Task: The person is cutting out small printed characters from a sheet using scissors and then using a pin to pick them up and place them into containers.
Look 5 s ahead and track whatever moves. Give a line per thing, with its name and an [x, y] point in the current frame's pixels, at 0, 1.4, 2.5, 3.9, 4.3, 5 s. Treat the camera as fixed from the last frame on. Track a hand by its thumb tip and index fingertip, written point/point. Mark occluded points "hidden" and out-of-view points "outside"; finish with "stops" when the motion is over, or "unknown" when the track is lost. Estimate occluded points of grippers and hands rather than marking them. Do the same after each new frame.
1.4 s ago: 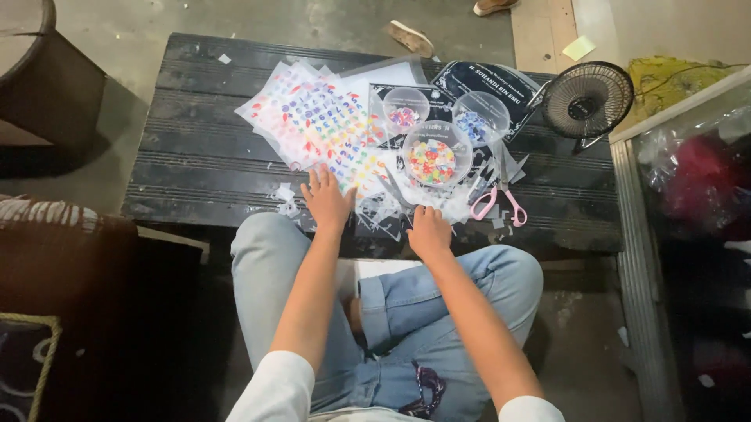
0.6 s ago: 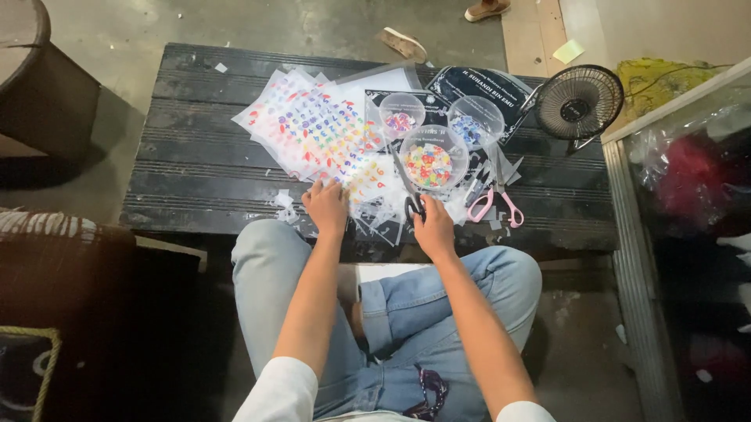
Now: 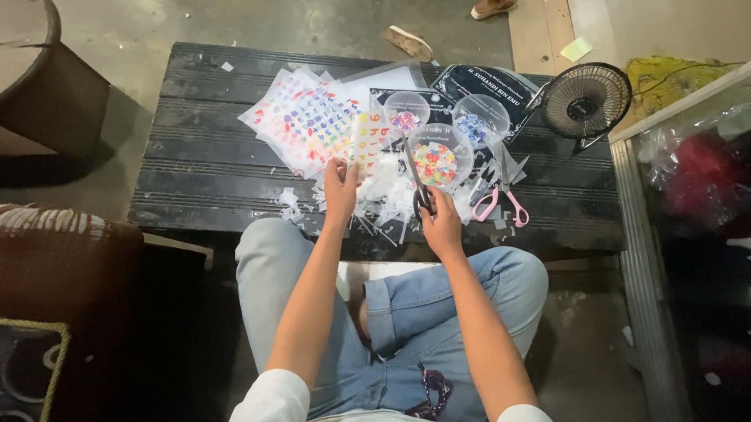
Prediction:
clear sheet with colored letters and numbers: [365, 142] [398, 184] [359, 172] [385, 189] stops
black-handled scissors: [418, 184] [422, 200] [412, 203] [417, 211] stops
left hand: [355, 166]/[349, 166] [390, 214]/[381, 193] [357, 192]/[352, 183] [374, 207]/[372, 197] stops
right hand: [422, 209]/[430, 188] [403, 216]/[415, 196] [391, 224]/[400, 207] [407, 215]/[401, 210] stops

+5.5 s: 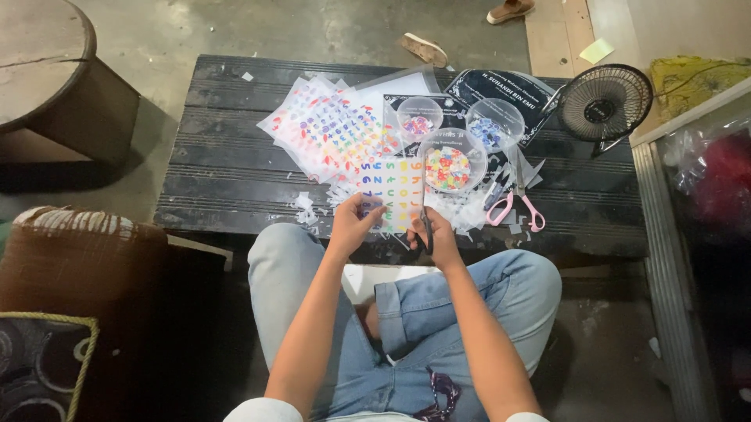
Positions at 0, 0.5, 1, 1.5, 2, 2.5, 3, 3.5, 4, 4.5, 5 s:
clear sheet with colored letters and numbers: [391, 192] [356, 183] [346, 191] stops
black-handled scissors: [424, 213] [448, 206] [461, 212] [457, 210] [454, 211] [427, 215] [419, 209] [449, 194] [568, 191] [558, 200] [559, 204]
small clear strip with red letters: hidden hidden hidden [395, 206] [382, 190] [390, 220] [393, 223] [386, 215] stops
left hand: [382, 212]/[380, 203] [351, 200]/[345, 190] [395, 218]/[392, 197] [401, 215]/[395, 212] [390, 195]/[385, 193] [390, 224]/[386, 222] [391, 226]/[388, 225] [387, 221]/[382, 219] stops
right hand: [412, 216]/[410, 218] [438, 200]/[433, 203] [453, 202]/[445, 205] [450, 203]/[444, 206] [443, 204]/[438, 205] [408, 222]/[420, 208] [400, 226]/[414, 215] [433, 219]/[446, 201] [550, 212]/[559, 209] [554, 214]/[563, 219] [486, 203]/[525, 203]

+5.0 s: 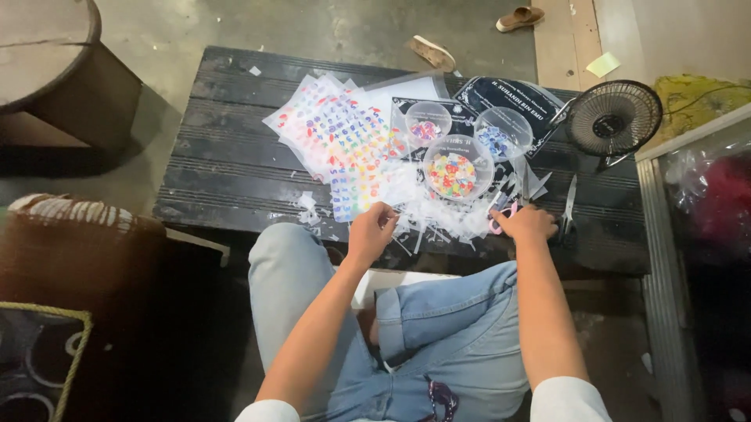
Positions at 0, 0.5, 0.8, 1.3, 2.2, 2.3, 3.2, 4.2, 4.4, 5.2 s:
small dark thread snips: [503, 197] [503, 197] [503, 197] [503, 202] [501, 212] [486, 219] [428, 211] [436, 223] stops
small clear strip with red letters: [395, 215] [397, 214] [396, 215] [396, 216] [392, 205] [392, 204] [402, 197] [422, 218] stops
left hand: [395, 220]/[391, 218] [394, 221]/[390, 219] [395, 222]/[391, 220] [395, 223]/[392, 220] [393, 209]/[390, 208] [392, 208]/[390, 206] [400, 201]/[399, 194] [420, 221]/[420, 219] [417, 217]/[421, 219] [410, 209]/[418, 216]
right hand: [493, 210]/[532, 212] [503, 217]/[525, 209] [509, 212]/[524, 208] [478, 215]/[490, 209] [504, 220]/[507, 200] [488, 218]/[485, 200] [430, 217]/[429, 209] [425, 222]/[423, 231] stops

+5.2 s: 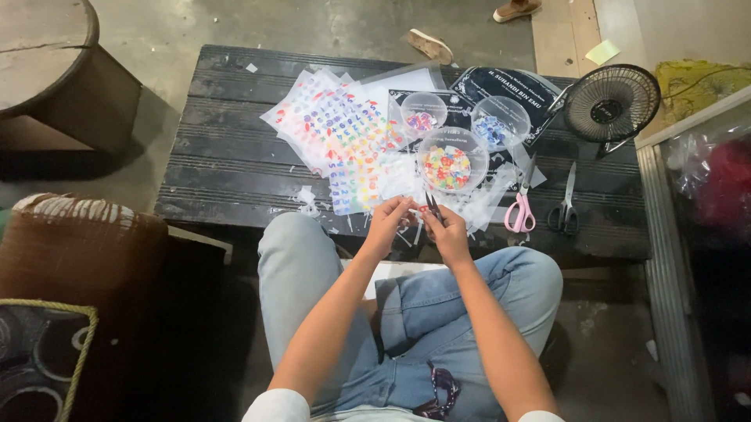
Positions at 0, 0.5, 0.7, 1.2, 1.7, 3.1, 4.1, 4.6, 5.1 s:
small dark thread snips: [433, 207] [435, 206] [438, 203] [447, 199] [448, 201] [420, 210] [418, 209] [423, 207] [426, 207]
small clear strip with red letters: [418, 210] [420, 213] [427, 211] [429, 209] [426, 212] [406, 197] stops
left hand: [409, 198]/[416, 206] [415, 201]/[423, 207] [431, 213]/[432, 205] [425, 214]/[429, 207] [419, 215]/[421, 212] [403, 195]/[404, 194] stops
right hand: [425, 212]/[422, 220] [425, 210]/[424, 222] [429, 210]/[428, 220] [433, 206]/[434, 213] [433, 207]/[433, 208] [415, 216]/[420, 197] [416, 215]/[420, 197] [420, 212]/[427, 195] [422, 211]/[428, 195]

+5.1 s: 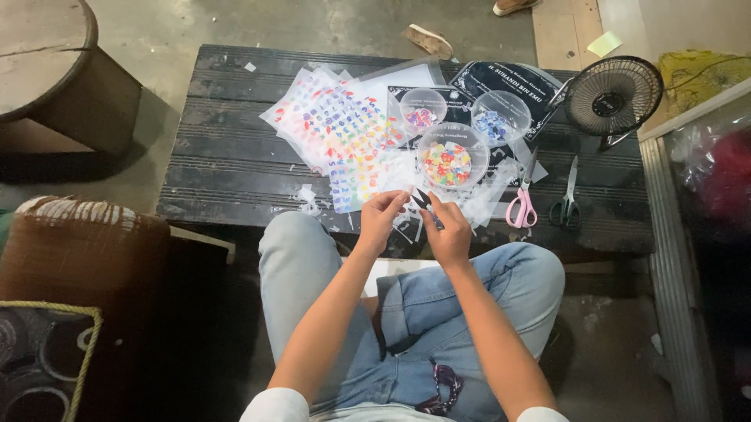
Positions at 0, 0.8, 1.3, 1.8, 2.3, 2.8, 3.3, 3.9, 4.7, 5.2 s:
small dark thread snips: [426, 205] [447, 197] [438, 200] [446, 195] [435, 201] [435, 199] [448, 206] [445, 205] [461, 202] [426, 214]
small clear strip with red letters: [410, 193] [411, 201] [409, 197] [387, 188] [415, 190] [409, 191] [429, 207] [426, 208] [409, 211] hidden
left hand: [405, 196]/[407, 195] [408, 199]/[410, 199] [407, 196]/[410, 195] [387, 188]/[386, 187] [416, 204]/[415, 178] [403, 190]/[408, 186] [427, 204]/[433, 200] [423, 206]/[425, 207] [402, 197]/[408, 207] [407, 242]/[408, 239]
right hand: [422, 209]/[428, 193] [443, 200]/[447, 189] [434, 203]/[438, 191] [443, 199]/[448, 190] [433, 203]/[434, 192] [434, 204]/[431, 196] [428, 209]/[429, 209] [430, 210]/[428, 213] [446, 207]/[448, 218] [419, 227]/[419, 230]

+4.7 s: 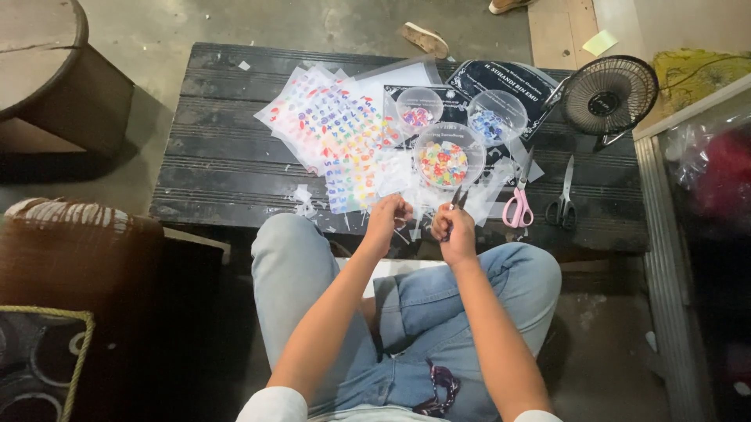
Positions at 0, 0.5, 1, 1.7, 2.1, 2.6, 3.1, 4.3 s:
clear sheet with colored letters and numbers: [351, 183] [351, 183] [351, 183] [383, 153] [426, 199] [423, 196] [369, 159] [390, 166]
small dark thread snips: [456, 202] [422, 214] [420, 218] [436, 207] [450, 203] [452, 206] [429, 206] [424, 196]
left hand: [398, 197]/[404, 207] [404, 242]/[404, 239] [361, 198]/[324, 186] [379, 183]/[371, 171] [409, 221]/[410, 205] [397, 211]/[398, 204] [369, 179]/[365, 173] [385, 189]/[380, 178]
right hand: [442, 207]/[444, 217] [415, 227]/[415, 230] [408, 232]/[410, 238] [412, 213]/[418, 204] [425, 208]/[437, 203] [432, 211]/[434, 209] [433, 207]/[423, 206] [431, 203]/[419, 199]

